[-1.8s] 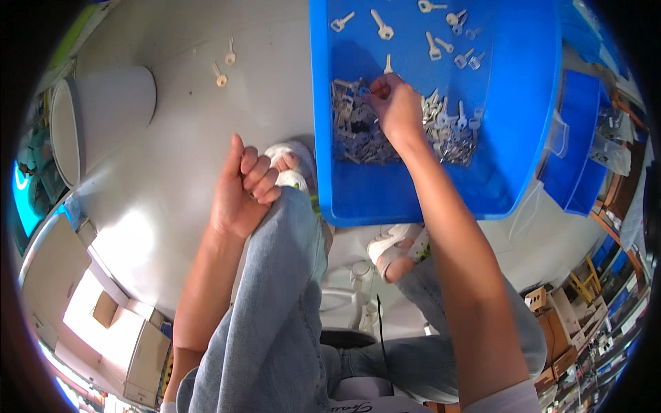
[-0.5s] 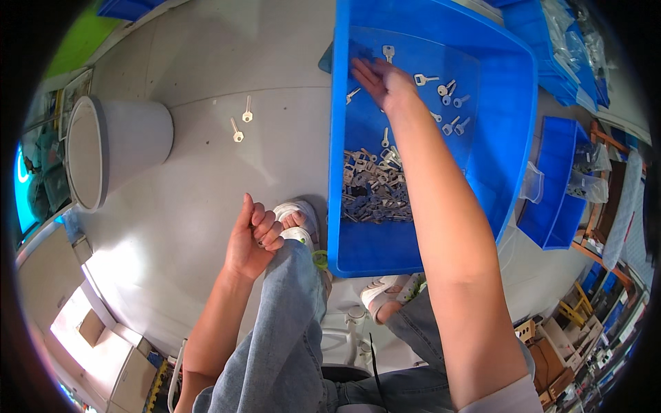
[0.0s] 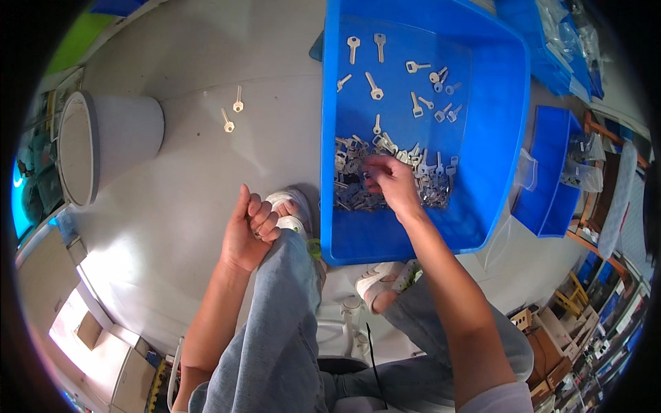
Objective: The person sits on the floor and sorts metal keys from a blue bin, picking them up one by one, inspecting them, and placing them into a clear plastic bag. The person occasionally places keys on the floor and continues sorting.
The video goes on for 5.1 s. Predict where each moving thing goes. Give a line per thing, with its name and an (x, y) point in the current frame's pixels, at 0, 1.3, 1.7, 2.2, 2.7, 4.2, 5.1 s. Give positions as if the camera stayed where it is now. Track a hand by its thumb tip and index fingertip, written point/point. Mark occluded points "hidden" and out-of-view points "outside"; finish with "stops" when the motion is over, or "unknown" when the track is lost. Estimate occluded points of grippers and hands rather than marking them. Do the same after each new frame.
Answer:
handful of silver keys: (257, 233) (259, 231) (268, 227) (268, 221) hidden (490, 225) hidden
square-headed silver key: hidden hidden (401, 168) (477, 185) (507, 186) (505, 232) hidden
clear plastic zip bag: (498, 243) (498, 243) (498, 243) (498, 243) (498, 243) (484, 224) (494, 237)
left hand: (242, 184)/(249, 214) (243, 183)/(248, 211) (254, 178)/(261, 208) (256, 173)/(261, 204) (260, 170)/(265, 201) (498, 238)/(493, 232) (423, 170)/(428, 164)
right hand: (371, 168)/(365, 161) (344, 165)/(348, 159) (410, 158)/(402, 148) (492, 172)/(469, 144) (509, 183)/(507, 161) (484, 246)/(486, 241) (425, 271)/(425, 264)

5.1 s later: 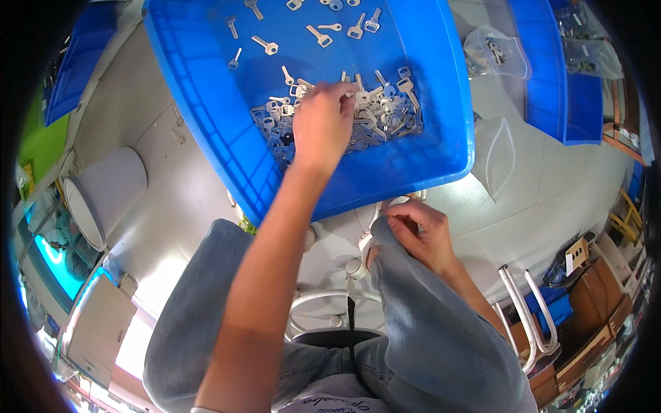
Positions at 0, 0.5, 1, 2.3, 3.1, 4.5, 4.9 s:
small hexagonal-headed key: hidden hidden hidden hidden (334, 59) hidden (136, 149)
left hand: (351, 101)/(356, 91) (351, 91)/(364, 88) (351, 90)/(352, 85) (362, 82)/(370, 69) (329, 63)/(329, 57) (308, 56)/(306, 49) (123, 155)/(144, 133)
right hand: (393, 220)/(390, 212) (388, 226)/(382, 219) (389, 224)/(383, 217) (389, 222)/(383, 217) (394, 220)/(388, 217) (393, 221)/(388, 218) (414, 191)/(408, 183)

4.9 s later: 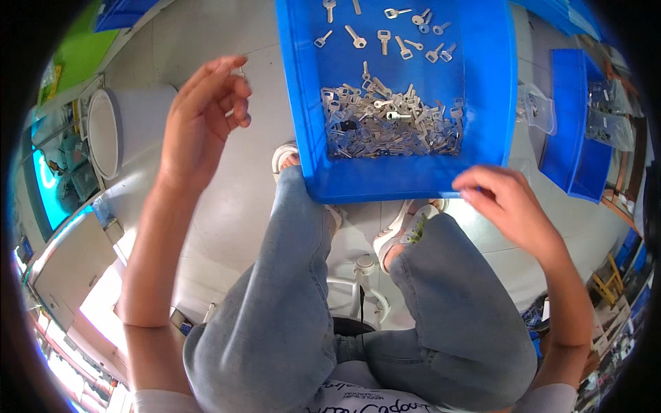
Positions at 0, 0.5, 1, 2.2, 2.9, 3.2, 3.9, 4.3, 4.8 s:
left hand: (226, 71)/(250, 63) (251, 136)/(263, 136) (255, 131)/(269, 132) (256, 129)/(270, 130) (257, 131)/(271, 132) (261, 134)/(272, 134) (265, 136)/(277, 134) (267, 133)/(278, 134) (263, 112)/(296, 103)
right hand: (464, 195)/(459, 188) (384, 102)/(388, 96) (387, 103)/(388, 97) (388, 59)/(388, 59) (398, 113)/(398, 112) (386, 94)/(394, 90) (391, 91)/(389, 90) (346, 108)/(359, 94) (365, 108)/(367, 111)

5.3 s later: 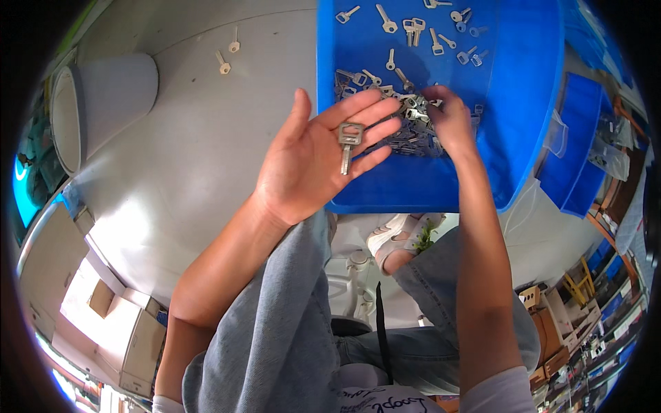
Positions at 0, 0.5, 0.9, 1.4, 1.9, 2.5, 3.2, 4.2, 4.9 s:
large square-headed key: (348, 144) (263, 139) (268, 140) (269, 140) (270, 140) (272, 139) (272, 135) (271, 130) (270, 127)
large square-headed key: hidden hidden hidden hidden hidden hidden (336, 102) (275, 126) (275, 125)
large square-headed key: hidden hidden hidden hidden hidden hidden hidden (352, 105) (272, 127)
left hand: (295, 86)/(371, 90) (224, 111)/(265, 93) (233, 110)/(273, 92) (236, 110)/(275, 94) unknown
right hand: (430, 102)/(426, 91) (434, 85)/(435, 72) (376, 99)/(384, 88) (390, 102)/(392, 98) (399, 88)/(399, 85) (388, 88)/(384, 80) (345, 114)/(349, 109) (361, 96)/(367, 92) (367, 107)/(369, 94)

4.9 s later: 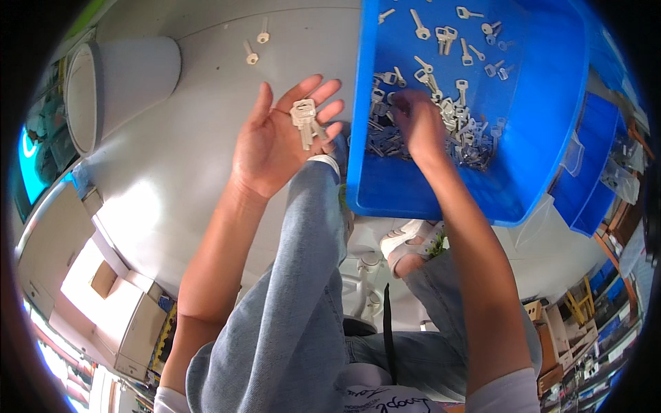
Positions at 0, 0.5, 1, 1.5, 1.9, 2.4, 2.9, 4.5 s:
large square-headed key: (303, 121) (296, 124) (286, 128) (278, 128) (281, 127) (283, 123) (283, 124) (283, 131)
left hand: (265, 85)/(318, 77) (264, 90)/(311, 83) (270, 80)/(303, 88) (264, 90)/(280, 111) (268, 91)/(286, 108) (271, 90)/(293, 101) (271, 90)/(295, 99) (272, 92)/(289, 111)
right hand: (396, 110)/(399, 97) (381, 99)/(392, 86) (392, 80)/(397, 66) (403, 123)/(394, 114) (386, 105)/(374, 99) (386, 109)/(375, 97) (411, 124)/(403, 115) (389, 119)/(385, 114)

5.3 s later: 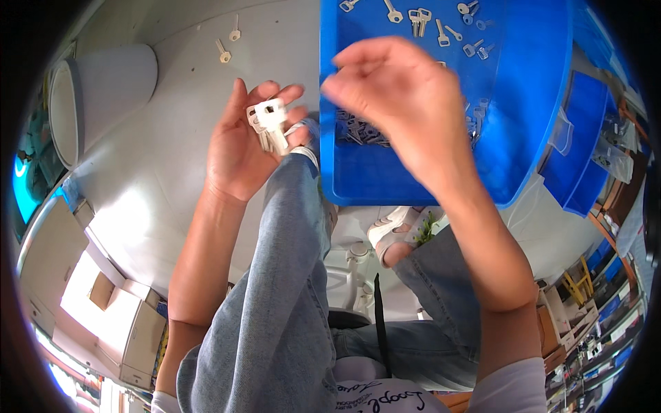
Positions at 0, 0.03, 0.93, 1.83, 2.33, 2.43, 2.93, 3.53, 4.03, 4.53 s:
large square-headed key: (260, 124) (260, 126) (250, 127) (276, 127) (262, 124) (256, 133) (274, 148) hidden hidden (296, 142)
large square-headed key: hidden hidden hidden (425, 124) (429, 109) (429, 107) hidden hidden hidden hidden
left hand: (239, 81)/(269, 93) (237, 81)/(264, 97) (235, 89)/(248, 113) (240, 79)/(296, 88) (246, 85)/(265, 108) (244, 92)/(259, 119) (265, 109)/(284, 144) (276, 118)/(293, 150) (272, 114)/(290, 141) (285, 93)/(308, 143)
right hand: (349, 75)/(358, 67) (349, 68)/(359, 62) (374, 116)/(374, 102) (450, 107)/(438, 101) (412, 92)/(406, 83) (442, 86)/(437, 74) (444, 147)/(438, 128) (423, 133)/(408, 103) (429, 132)/(420, 106) (428, 94)/(430, 85)

